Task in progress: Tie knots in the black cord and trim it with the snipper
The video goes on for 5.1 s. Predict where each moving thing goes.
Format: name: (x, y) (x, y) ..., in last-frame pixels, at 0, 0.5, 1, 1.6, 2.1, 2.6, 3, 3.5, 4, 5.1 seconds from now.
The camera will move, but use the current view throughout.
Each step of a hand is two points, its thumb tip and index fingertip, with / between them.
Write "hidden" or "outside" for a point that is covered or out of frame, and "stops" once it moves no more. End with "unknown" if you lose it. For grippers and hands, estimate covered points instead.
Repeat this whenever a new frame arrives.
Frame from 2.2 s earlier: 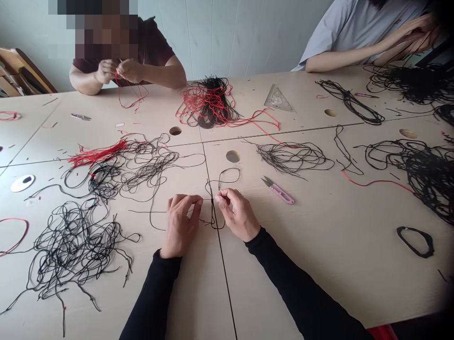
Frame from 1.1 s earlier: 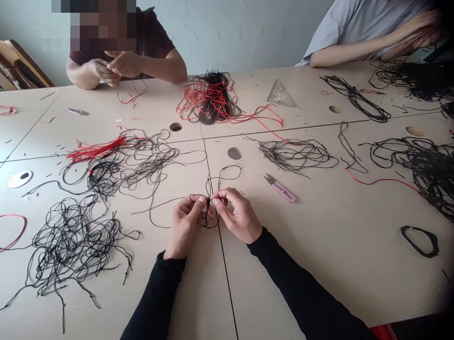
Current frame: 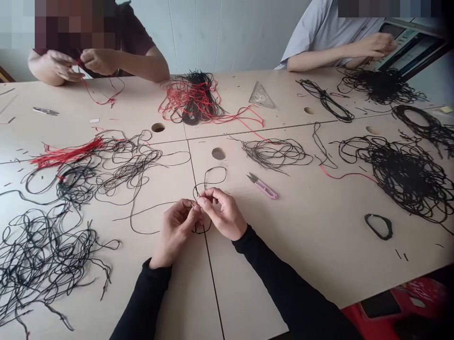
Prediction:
left hand: (201, 205)/(199, 213) (189, 200)/(191, 213) (191, 202)/(192, 209) (192, 202)/(190, 208) (189, 201)/(191, 206) (190, 201)/(189, 208) (190, 201)/(189, 208) (187, 198)/(189, 209) (189, 201)/(190, 206) (185, 199)/(191, 209)

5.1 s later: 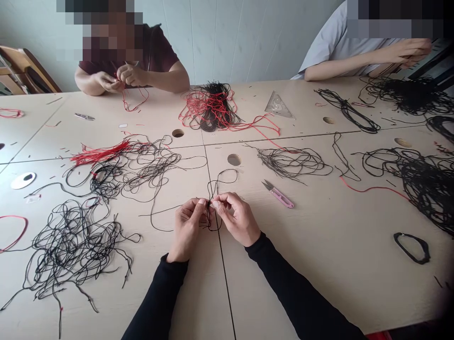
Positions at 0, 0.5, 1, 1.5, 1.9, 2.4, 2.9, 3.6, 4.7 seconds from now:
left hand: (206, 200)/(210, 210) (208, 202)/(208, 208) (215, 205)/(214, 211) (214, 206)/(211, 211) (207, 203)/(207, 209) (208, 202)/(209, 210) (204, 199)/(204, 205) (216, 207)/(216, 215) (209, 201)/(209, 205)

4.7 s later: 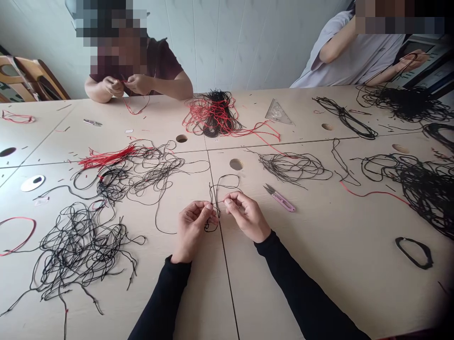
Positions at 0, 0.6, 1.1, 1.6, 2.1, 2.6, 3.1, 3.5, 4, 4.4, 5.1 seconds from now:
right hand: (226, 200)/(225, 205) (221, 206)/(219, 210) (220, 209)/(219, 210) (221, 204)/(219, 203) (219, 205)/(217, 204) (219, 206)/(217, 201) (219, 205)/(216, 205) (220, 206)/(216, 206) (217, 210)/(214, 207) (222, 203)/(221, 207) (221, 206)/(218, 203)

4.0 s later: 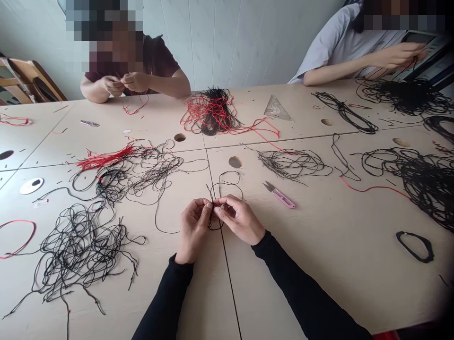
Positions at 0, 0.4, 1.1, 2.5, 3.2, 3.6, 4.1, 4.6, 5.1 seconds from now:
pink thread snipper: (280, 195) (280, 195) (280, 195) (280, 195) (280, 195) (280, 195) (276, 194) (252, 203) (217, 216)
left hand: (212, 202)/(212, 207) (205, 200)/(205, 205) (206, 198)/(205, 205) (213, 204)/(213, 212) (213, 204)/(215, 208) (204, 199)/(203, 205) (205, 201)/(205, 196) (205, 199)/(205, 199) (209, 202)/(207, 203)
right hand: (216, 209)/(213, 206) (221, 202)/(220, 206) (220, 204)/(218, 201) (220, 203)/(222, 212) (219, 204)/(222, 210) (229, 197)/(231, 205) (273, 195)/(275, 191) unknown

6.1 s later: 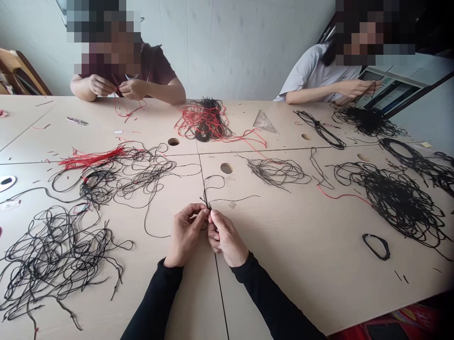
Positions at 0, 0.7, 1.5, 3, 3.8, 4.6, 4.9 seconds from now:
black knotted cord: (209, 208) (201, 204) (213, 209) (215, 219) (212, 220) (205, 220) (203, 224)
pink thread snipper: (212, 218) (225, 213) hidden (224, 219) stops
left hand: (209, 209)/(208, 211) (201, 204)/(199, 206) (213, 213)/(213, 215) (209, 209)/(215, 212) (203, 206)/(209, 211) (199, 206)/(202, 212) (199, 205)/(200, 219)
right hand: (212, 207)/(211, 224) (219, 210)/(221, 220) (215, 214)/(214, 215) (218, 223)/(215, 221) (215, 223)/(217, 231) (209, 226)/(201, 221) (208, 231)/(199, 229)

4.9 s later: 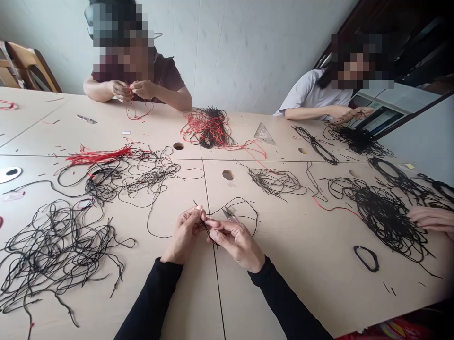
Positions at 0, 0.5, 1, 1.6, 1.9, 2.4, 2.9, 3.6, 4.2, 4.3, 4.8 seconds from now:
black knotted cord: (207, 225) (210, 222) (210, 223) (207, 225) (206, 228) (206, 228) (211, 221) (208, 222) (211, 221) (214, 222) (217, 221)
left hand: (204, 206)/(204, 220) (204, 208)/(207, 215) (203, 206)/(205, 217) (201, 205)/(202, 213) (201, 205)/(200, 213) (202, 204)/(202, 210) (207, 207)/(213, 211) (207, 208)/(206, 215) (211, 211)/(212, 218) (215, 215)/(217, 223) (217, 215)/(221, 227)
right hand: (211, 232)/(202, 230) (213, 225)/(215, 232) (216, 222)/(217, 238) (207, 231)/(203, 231) (207, 233)/(205, 239) (208, 234)/(205, 239) (209, 222)/(207, 228) (208, 224)/(214, 240) (217, 210)/(219, 215) (217, 208)/(217, 212) (219, 205)/(220, 215)

